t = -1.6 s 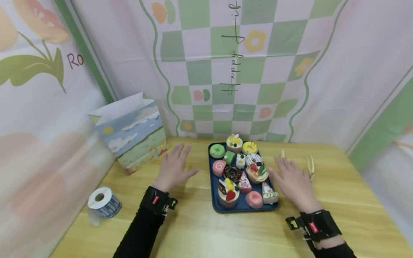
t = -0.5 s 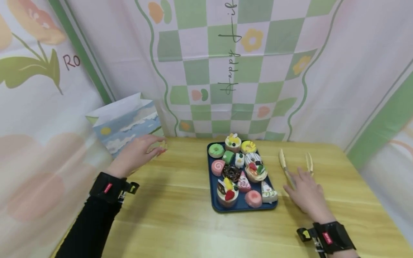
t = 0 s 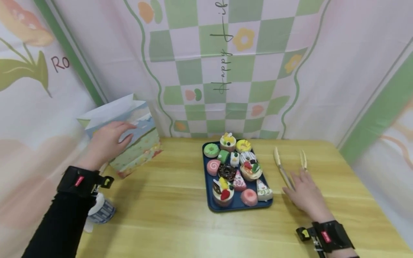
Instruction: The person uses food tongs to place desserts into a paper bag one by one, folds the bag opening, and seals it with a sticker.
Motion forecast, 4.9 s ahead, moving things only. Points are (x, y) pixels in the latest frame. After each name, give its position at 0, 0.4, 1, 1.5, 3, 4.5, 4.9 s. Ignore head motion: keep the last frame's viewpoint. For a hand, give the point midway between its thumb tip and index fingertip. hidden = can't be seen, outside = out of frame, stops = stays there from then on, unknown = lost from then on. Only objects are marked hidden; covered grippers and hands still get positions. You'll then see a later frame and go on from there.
landscape-print paper bag: (126, 136) (126, 136) (126, 136) (125, 135) (139, 143) (154, 151) (160, 152)
left hand: (140, 132) (125, 122) (114, 126) (109, 127) (119, 135) (128, 146) (133, 147)
right hand: (295, 180) (303, 178) (303, 182) (302, 183) (303, 185) (302, 186) (302, 181)

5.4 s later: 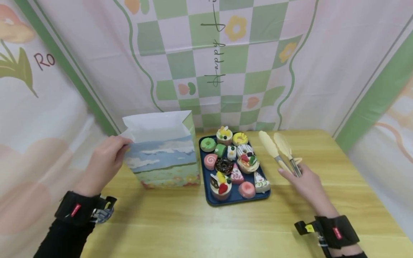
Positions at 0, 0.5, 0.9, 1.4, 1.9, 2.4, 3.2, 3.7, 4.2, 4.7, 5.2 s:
cream-tipped food tongs: (283, 156) (280, 163) (278, 169) (279, 181) (282, 194) (281, 197) (280, 199) (280, 199) (290, 198) (296, 181) (278, 156)
white triangular cake slice: (261, 183) (261, 183) (261, 183) (261, 183) (261, 183) (261, 183) (261, 182) (261, 182) (265, 179) (270, 158) (253, 135)
left hand: (134, 146) (135, 148) (133, 149) (136, 149) (138, 152) (141, 158) (137, 152) (135, 153) (135, 155) stops
right hand: (295, 168) (295, 172) (294, 180) (300, 193) (300, 204) (300, 208) (299, 209) (299, 208) (309, 207) (317, 189) (295, 164)

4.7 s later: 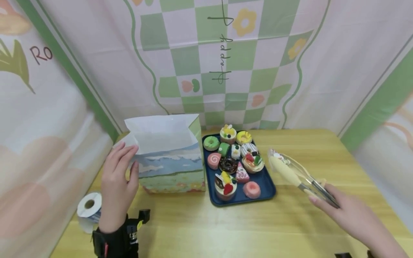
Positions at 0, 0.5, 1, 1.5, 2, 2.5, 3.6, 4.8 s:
cream-tipped food tongs: (304, 182) (287, 157) (264, 137) (249, 127) (226, 126) (205, 135) (195, 137) (237, 147)
white triangular cake slice: (278, 158) (261, 134) (238, 116) (221, 105) (197, 105) (176, 118) hidden hidden
right hand: (326, 191) (304, 165) (284, 149) (267, 138) (247, 137) (227, 146) (215, 146) (254, 160)

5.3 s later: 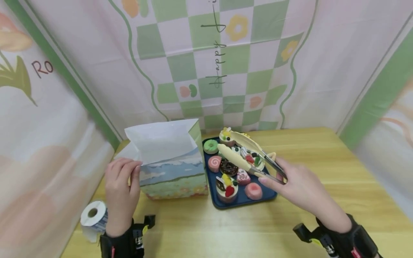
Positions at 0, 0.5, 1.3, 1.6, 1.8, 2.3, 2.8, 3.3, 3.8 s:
cream-tipped food tongs: (254, 160) (268, 173) (277, 196) (278, 199) (279, 199) (275, 200) (275, 200) (276, 200) (282, 194)
round pink dessert: (254, 191) (254, 191) (254, 191) (254, 191) (254, 191) (254, 191) (253, 190) (254, 189) (257, 181)
right hand: (274, 177) (286, 189) (298, 213) (300, 212) (299, 212) (294, 210) (292, 209) (295, 209) (300, 204)

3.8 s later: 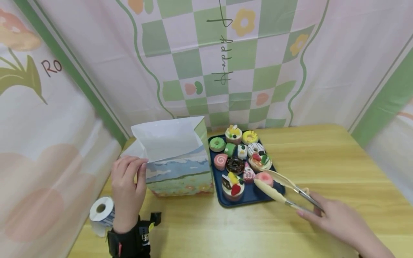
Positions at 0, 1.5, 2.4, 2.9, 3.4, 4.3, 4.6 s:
cream-tipped food tongs: (290, 193) (279, 161) (238, 130) (211, 135) (199, 138) (240, 151) (254, 158)
round pink dessert: (264, 180) (251, 146) (206, 114) (181, 123) (173, 135) hidden hidden
right hand: (309, 205) (297, 172) (258, 142) (230, 142) (219, 143) (261, 169) (274, 177)

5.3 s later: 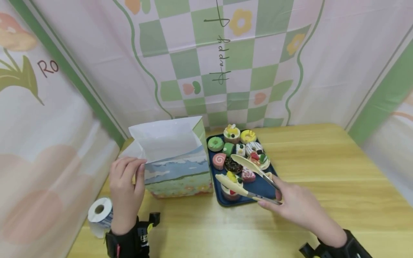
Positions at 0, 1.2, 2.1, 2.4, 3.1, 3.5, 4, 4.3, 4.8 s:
cream-tipped food tongs: (255, 183) (251, 196) (252, 195) (252, 192) (259, 173) (258, 162) (251, 150) (248, 145) (239, 133)
strawberry and chocolate topped cupcake: (231, 187) (231, 187) (233, 185) (234, 183) (238, 161) (236, 148) (228, 137) (225, 129) (215, 117)
right hand: (271, 189) (268, 202) (268, 202) (269, 199) (276, 180) (276, 168) (269, 160) (266, 154) (260, 138)

